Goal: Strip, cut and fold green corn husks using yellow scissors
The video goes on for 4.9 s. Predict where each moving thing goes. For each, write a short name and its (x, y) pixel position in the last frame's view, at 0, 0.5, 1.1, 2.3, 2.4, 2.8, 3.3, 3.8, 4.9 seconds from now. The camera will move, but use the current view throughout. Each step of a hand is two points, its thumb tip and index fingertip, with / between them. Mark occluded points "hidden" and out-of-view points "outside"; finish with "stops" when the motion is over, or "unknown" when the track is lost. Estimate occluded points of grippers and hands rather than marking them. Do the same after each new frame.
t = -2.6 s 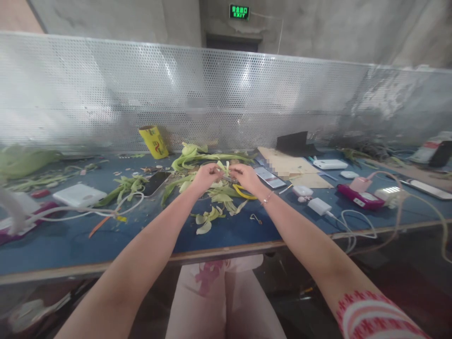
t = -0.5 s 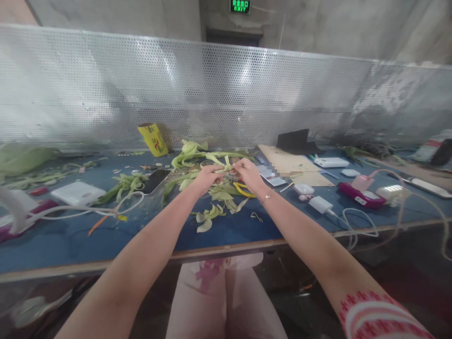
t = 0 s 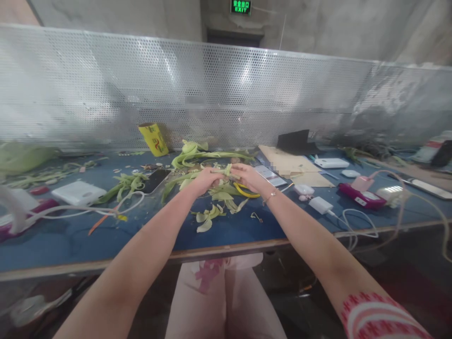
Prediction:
left hand: (227, 179)/(223, 180) (227, 167)/(225, 172) (227, 175)/(223, 180) (232, 173)/(226, 176) (231, 174)/(226, 177) (229, 176)/(224, 177) (227, 175)/(224, 175) (231, 174)/(223, 176) (227, 175)/(221, 165)

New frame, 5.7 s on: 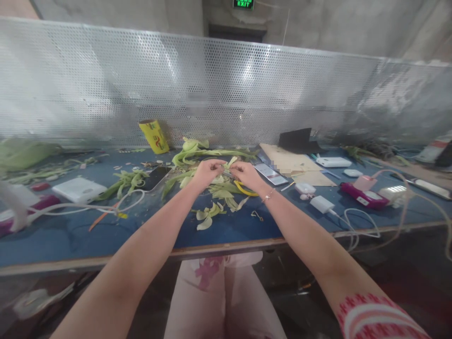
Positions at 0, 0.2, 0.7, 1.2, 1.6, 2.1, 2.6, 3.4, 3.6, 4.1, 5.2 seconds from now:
left hand: (225, 170)/(226, 164) (226, 172)/(228, 167) (228, 174)/(230, 167) (225, 175)/(230, 166) (227, 175)/(230, 167) (231, 169)/(226, 170) (230, 167)/(224, 169) (227, 162)/(225, 165) (229, 163)/(228, 166) (229, 165)/(225, 162) (218, 160)/(216, 168)
right hand: (230, 171)/(228, 173) (231, 170)/(229, 167) (234, 167)/(233, 166) (233, 167)/(234, 166) (235, 164)/(234, 165) (235, 164)/(232, 165) (236, 160)/(234, 161) (228, 166)/(231, 167) (230, 165)/(233, 163) (228, 165)/(231, 171) (227, 165)/(223, 168)

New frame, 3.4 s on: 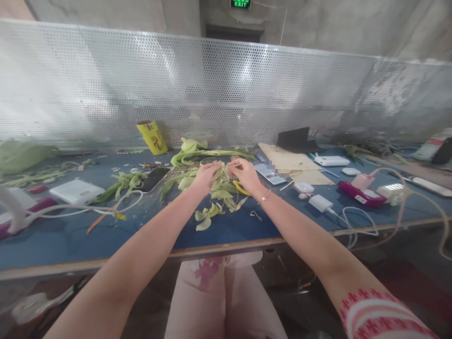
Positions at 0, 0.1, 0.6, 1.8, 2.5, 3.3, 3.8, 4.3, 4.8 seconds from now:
small folded pale green corn husk strip: (224, 170) (226, 170) (227, 168) (222, 167) (221, 167) (225, 168) (205, 162) (195, 160) (193, 164)
left hand: (225, 163)/(223, 166) (228, 164)/(226, 166) (227, 166)/(223, 163) (216, 160)/(214, 168) (217, 159)/(216, 165) (224, 165)/(220, 158) (208, 153)/(208, 159) (197, 158)/(199, 166) (195, 159)/(197, 159)
right hand: (227, 167)/(230, 167) (228, 165)/(231, 163) (227, 165)/(230, 171) (225, 165)/(221, 169) (225, 163)/(223, 166) (228, 165)/(229, 167) (233, 163)/(231, 161) (230, 186)/(227, 184) (222, 187)/(207, 183)

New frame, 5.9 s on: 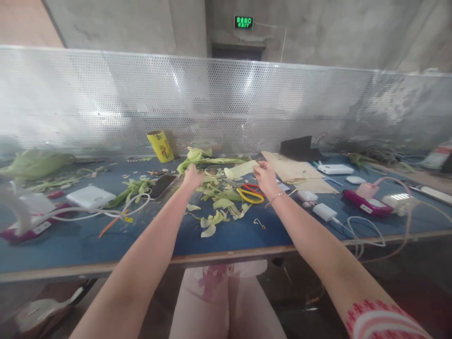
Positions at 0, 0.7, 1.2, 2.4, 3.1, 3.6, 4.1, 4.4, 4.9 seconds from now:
wide pale green corn husk leaf: (240, 170) (230, 189) (236, 183) (233, 196) (234, 196) (231, 195) (231, 193) (228, 194) (227, 198)
right hand: (254, 166)/(259, 163) (234, 173)/(234, 170) (240, 167)/(241, 168) (236, 179)/(234, 178) (236, 176)/(235, 177) (238, 178)/(231, 177) (236, 177)/(233, 178) (235, 176)/(233, 179) (231, 176)/(232, 184)

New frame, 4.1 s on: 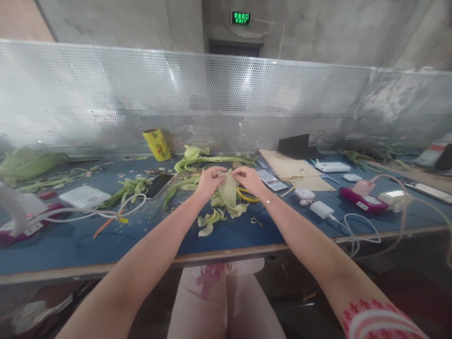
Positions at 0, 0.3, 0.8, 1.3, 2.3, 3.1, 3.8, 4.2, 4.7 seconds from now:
right hand: (234, 176)/(230, 176) (232, 174)/(230, 177) (229, 175)/(230, 183) (231, 180)/(235, 187) (233, 179)/(228, 179) (233, 177)/(231, 179) (234, 177)/(230, 179) (232, 177)/(229, 180) (230, 174)/(234, 179)

